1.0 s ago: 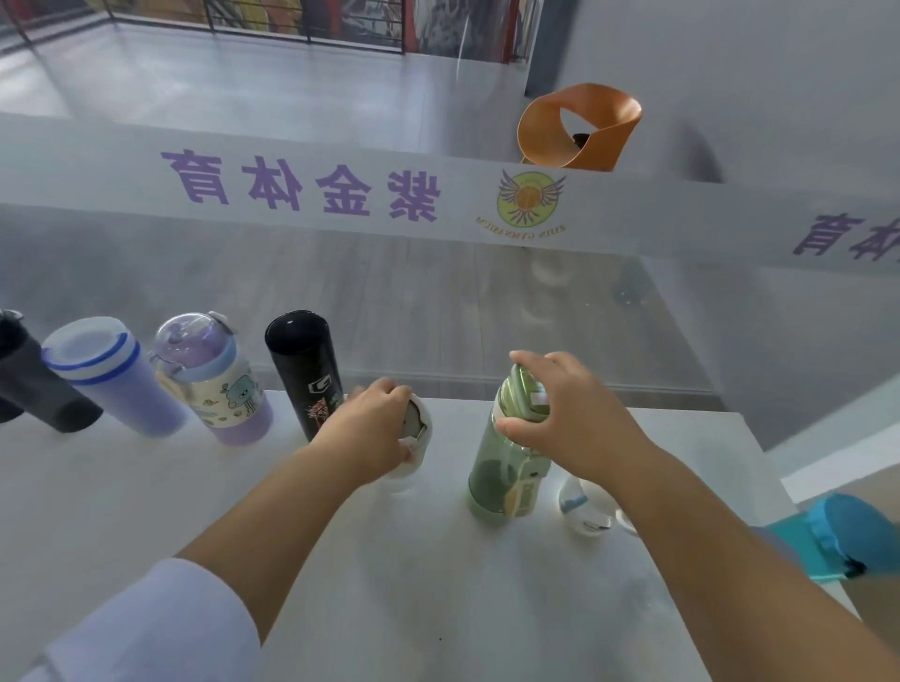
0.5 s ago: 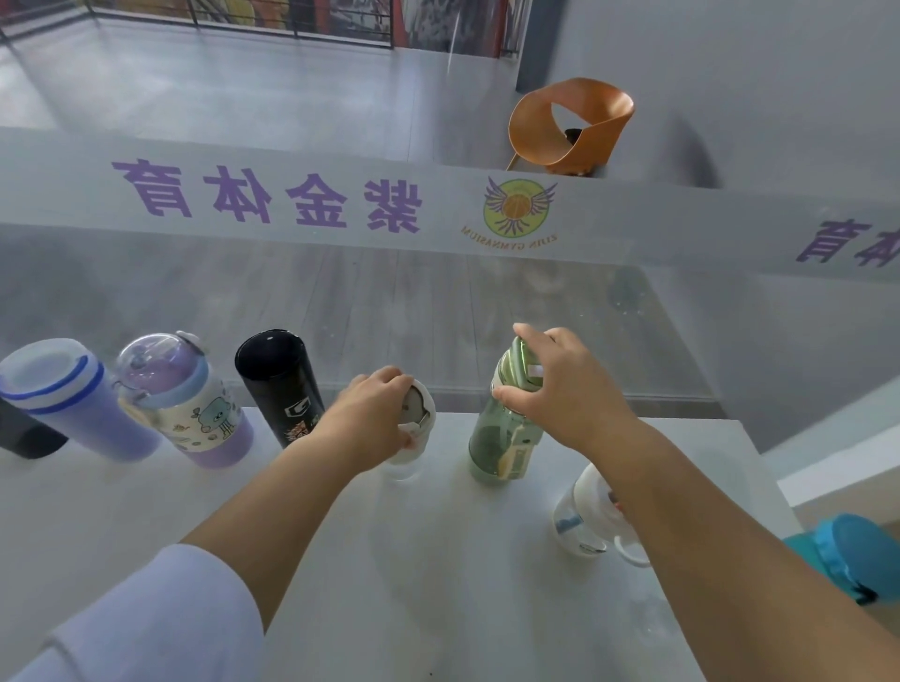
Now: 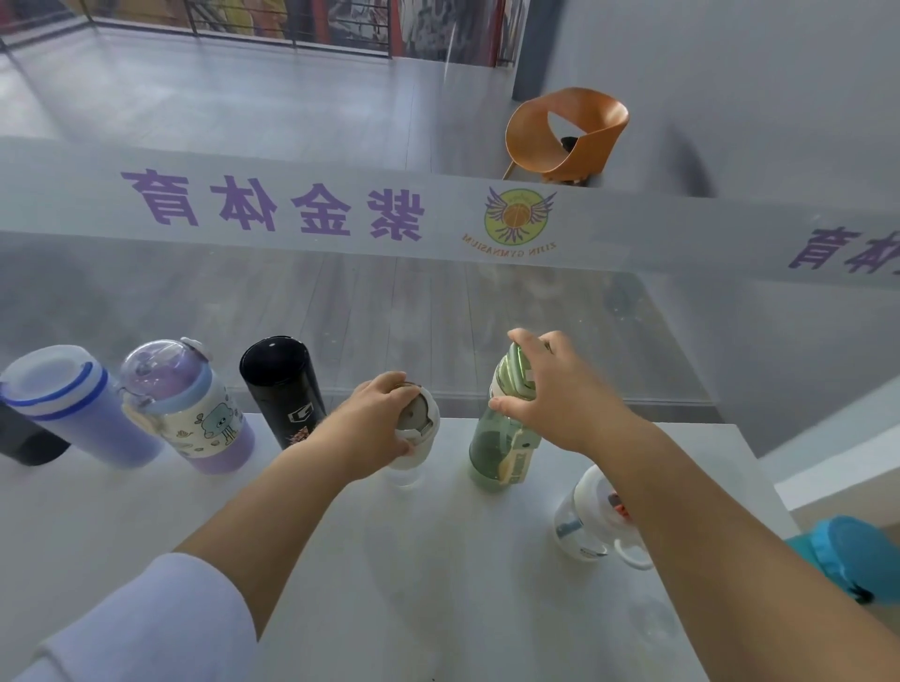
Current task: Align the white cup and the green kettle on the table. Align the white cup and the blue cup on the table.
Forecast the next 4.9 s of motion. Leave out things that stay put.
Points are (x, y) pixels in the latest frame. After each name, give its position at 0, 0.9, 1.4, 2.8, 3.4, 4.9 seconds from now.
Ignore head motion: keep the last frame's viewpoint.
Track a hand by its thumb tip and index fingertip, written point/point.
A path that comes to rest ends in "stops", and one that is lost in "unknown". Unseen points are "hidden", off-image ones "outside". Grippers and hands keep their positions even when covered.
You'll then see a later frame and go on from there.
white cartoon cup with handle: (596, 516) (596, 516) (596, 516) (630, 453) (636, 451) (643, 457)
clear bottle with grey cap: hidden (701, 615) (701, 615) (714, 453) (716, 454) (733, 458)
teal blue cup: (844, 562) (844, 562) (844, 562) (844, 562) (844, 562) (818, 502)
left hand: (416, 442)/(421, 385) (478, 529)/(476, 478) (618, 563)/(632, 479) (640, 474)/(625, 435) (644, 476)/(632, 418) (683, 546)/(654, 510)
right hand: (487, 396)/(508, 327) (621, 498)/(631, 444) (796, 622)/(799, 528) (747, 443)/(738, 402) (743, 447)/(733, 387) (834, 501)/(818, 442)

